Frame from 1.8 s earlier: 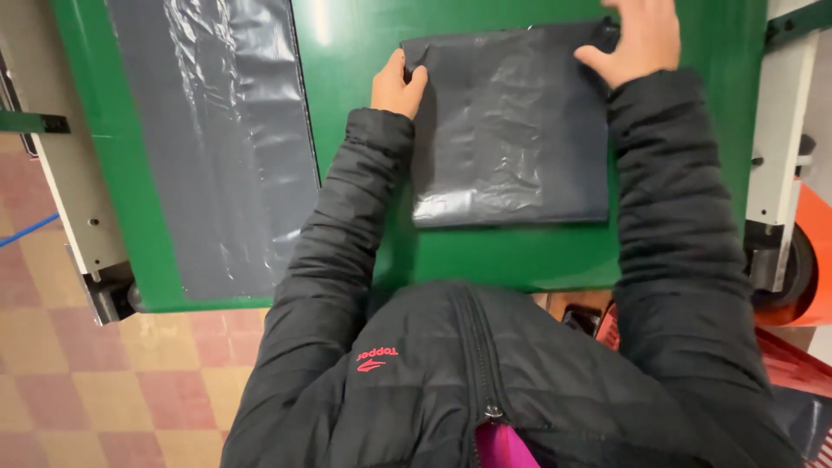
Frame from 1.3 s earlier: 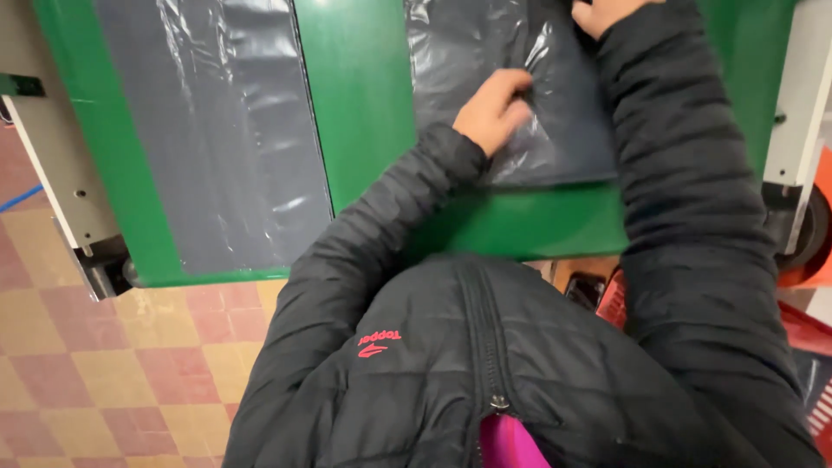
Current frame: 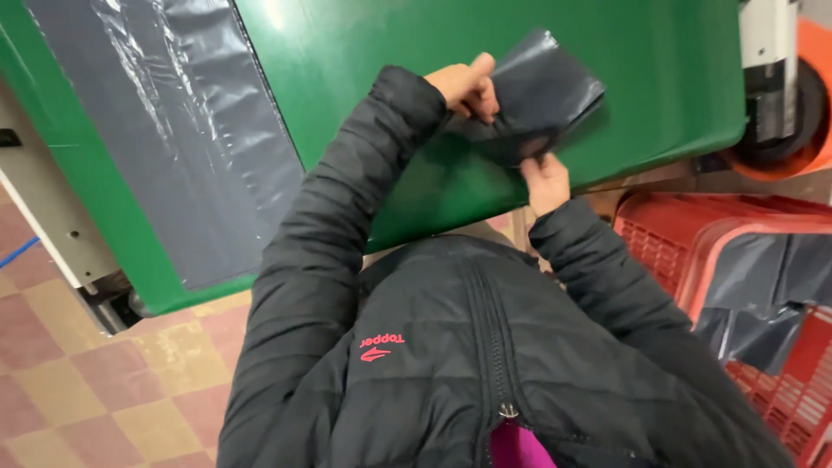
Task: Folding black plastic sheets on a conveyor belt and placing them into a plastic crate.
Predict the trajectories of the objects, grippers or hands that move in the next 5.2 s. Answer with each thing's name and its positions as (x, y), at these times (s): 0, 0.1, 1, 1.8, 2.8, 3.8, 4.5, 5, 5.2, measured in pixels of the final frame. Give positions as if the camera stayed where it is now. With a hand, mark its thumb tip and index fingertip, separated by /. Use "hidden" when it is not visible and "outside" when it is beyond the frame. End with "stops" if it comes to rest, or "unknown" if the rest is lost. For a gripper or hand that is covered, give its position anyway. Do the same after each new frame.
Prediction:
black plastic sheet: (536, 97) (535, 100) (531, 94) (531, 94) (531, 94) (531, 94) (531, 94) (570, 125) (588, 139)
black plastic sheet: (175, 117) (175, 117) (220, 205) (239, 152) (241, 92) (260, 161) (337, 140) (526, 102) (539, 97)
left hand: (490, 74)/(485, 106) (493, 67)/(487, 91) (299, 269)/(256, 243) (143, 208)/(140, 194) (168, 65)/(191, 51) (257, 234)/(258, 224) (288, 135)/(264, 126) (512, 63)/(493, 37) (532, 66)/(506, 37)
right hand: (521, 164)/(510, 151) (540, 140)/(531, 125) (321, 235)/(300, 199) (338, 125)/(338, 110) (215, 13)/outside (270, 226)/(242, 213) (350, 173)/(352, 164) (570, 94)/(620, 86) (570, 93)/(620, 76)

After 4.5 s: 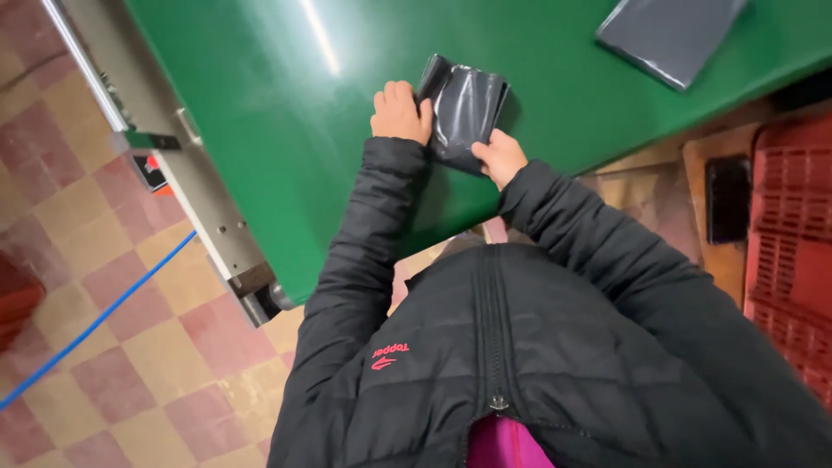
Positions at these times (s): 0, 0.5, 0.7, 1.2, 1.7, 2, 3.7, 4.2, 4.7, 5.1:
black plastic sheet: (672, 31) (731, 39) (758, 43) outside hidden hidden hidden hidden hidden hidden
black plastic sheet: (464, 110) (671, 31) (678, 31) outside outside outside hidden hidden hidden hidden
black plastic sheet: hidden hidden hidden hidden hidden hidden (668, 30) (668, 30) outside outside
left hand: (428, 103)/(408, 97) outside outside outside (800, 115)/(776, 108) (658, 130)/(633, 144) (459, 211)/(452, 186) (502, 276)/(499, 218) (598, 157)/(618, 125) (600, 140)/(601, 129)
right hand: (475, 144)/(472, 138) (719, 6)/outside (709, 15)/outside outside outside/(800, 232) outside unknown

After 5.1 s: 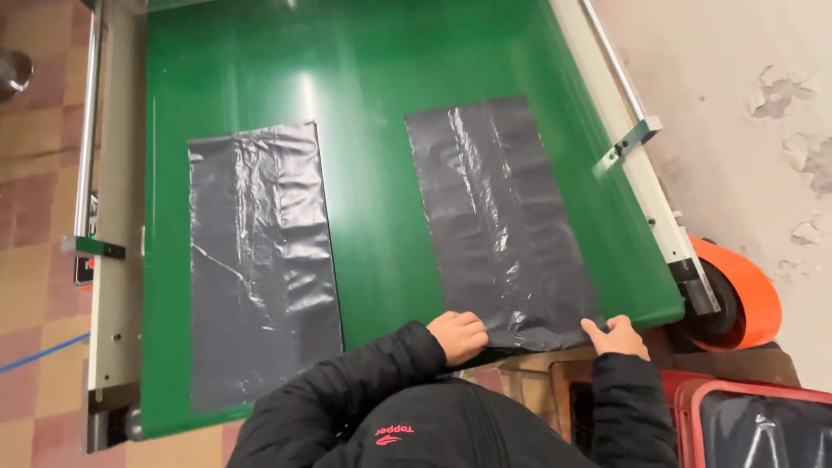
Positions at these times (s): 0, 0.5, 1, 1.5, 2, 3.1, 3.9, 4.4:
black plastic sheet: (501, 224) (497, 222) (480, 224) (483, 222) (483, 256) (525, 284) (524, 276) (524, 276)
black plastic sheet: (263, 260) (263, 260) (263, 260) (263, 260) (263, 260) (263, 260) (271, 281) (269, 264)
left hand: (477, 350)/(479, 341) (478, 343)/(478, 336) (420, 177)/(413, 174) (460, 211)/(451, 196) (383, 235)/(425, 233) (496, 258)/(489, 264) (309, 406)/(286, 358) (277, 393)/(264, 391)
right hand: (584, 324)/(614, 326) (609, 317)/(617, 295) (545, 152)/(532, 168) (507, 180)/(511, 162) (532, 264)/(528, 257) (544, 308)/(534, 303) (368, 346)/(372, 318) (314, 371)/(308, 361)

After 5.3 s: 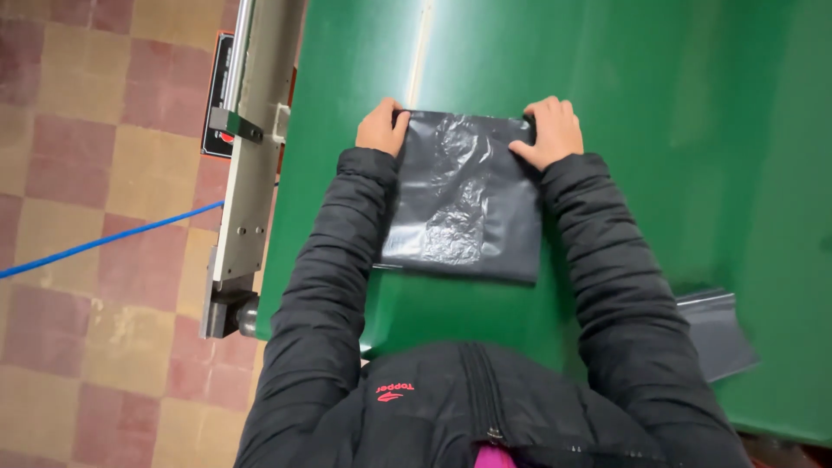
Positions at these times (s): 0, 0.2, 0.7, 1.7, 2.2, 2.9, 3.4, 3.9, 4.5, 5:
black plastic sheet: (715, 334) (715, 334) (715, 334) (715, 334) (715, 334) (763, 420) outside hidden hidden hidden
black plastic sheet: (463, 195) (461, 201) (450, 229) (501, 257) (567, 302) (693, 337) outside outside outside outside
black plastic sheet: hidden hidden hidden hidden hidden hidden hidden hidden outside (724, 339)
left hand: (407, 112)/(396, 112) (439, 156)/(428, 145) (337, 189)/(388, 182) (474, 215)/(459, 238) (546, 284)/(541, 275) (694, 311)/(687, 286) outside outside outside (623, 407)/(658, 392)
right hand: (515, 141)/(529, 113) (508, 147)/(520, 123) (495, 269)/(489, 265) (511, 291)/(509, 274) (576, 318)/(597, 313) (702, 342)/(753, 352) outside outside outside outside

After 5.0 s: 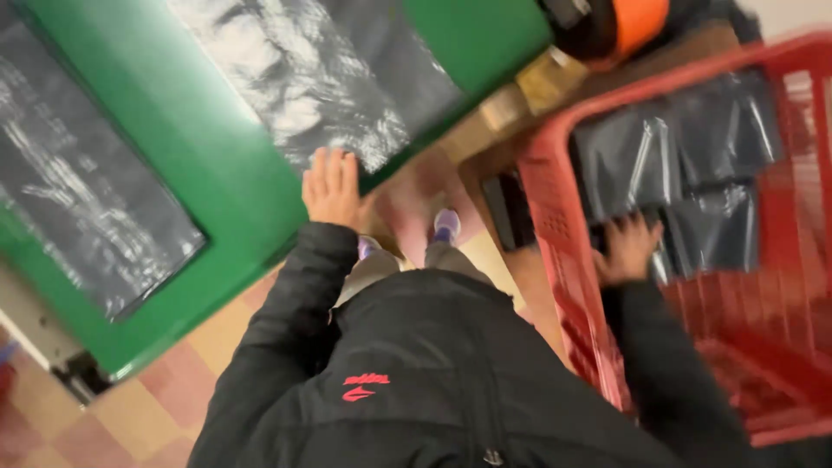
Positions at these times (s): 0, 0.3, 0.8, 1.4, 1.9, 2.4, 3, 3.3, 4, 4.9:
black plastic sheet: (630, 247) hidden hidden hidden hidden (490, 232) (490, 232) (490, 232) hidden hidden
black plastic sheet: (318, 65) (313, 69) (215, 98) (257, 31) (245, 33) (249, 76) (254, 69) (325, 73) (323, 64) (323, 64)
black plastic sheet: (71, 175) (71, 175) (71, 175) (71, 175) (71, 175) (71, 175) (71, 175) (71, 175) (125, 190) (169, 153)
left hand: (368, 191)/(347, 156) (354, 198)/(340, 170) (212, 168)/(215, 161) outside/(173, 3) (279, 45)/(262, 14) (174, 98)/(214, 79) (266, 148)/(260, 144) (309, 107)/(314, 107) (201, 218)/(136, 207) (166, 314)/(159, 310)
right hand: (593, 245)/(613, 222) (547, 219)/(560, 190) (376, 110)/(366, 97) outside outside (312, 78)/(300, 76) (279, 128)/(253, 113) (348, 141)/(335, 132) (231, 177)/(223, 154) (230, 241)/(222, 232)

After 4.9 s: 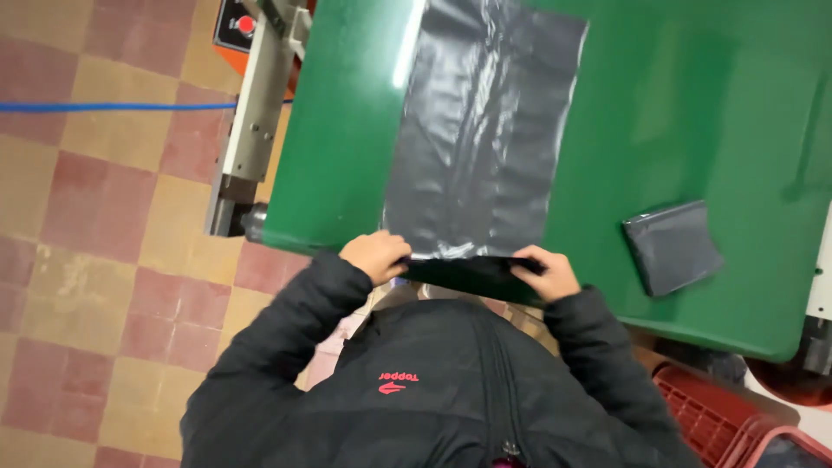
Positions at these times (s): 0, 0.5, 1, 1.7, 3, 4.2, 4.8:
black plastic sheet: (672, 247) (672, 247) (672, 247) (672, 247) (672, 247) (712, 339) hidden
black plastic sheet: (485, 137) (497, 129) (491, 133) (486, 164) (578, 222) (652, 281) outside
left hand: (401, 256)/(400, 248) (473, 13)/(466, 11) (518, 77)/(515, 62) (440, 140)/(426, 108) (608, 210)/(607, 196) (767, 326)/(776, 305) (725, 322)/(700, 310)
right hand: (516, 267)/(517, 255) (606, 53)/(603, 60) (556, 69)/(566, 52) (546, 191)/(544, 184) (615, 246)/(642, 246) (723, 308)/(746, 300) outside

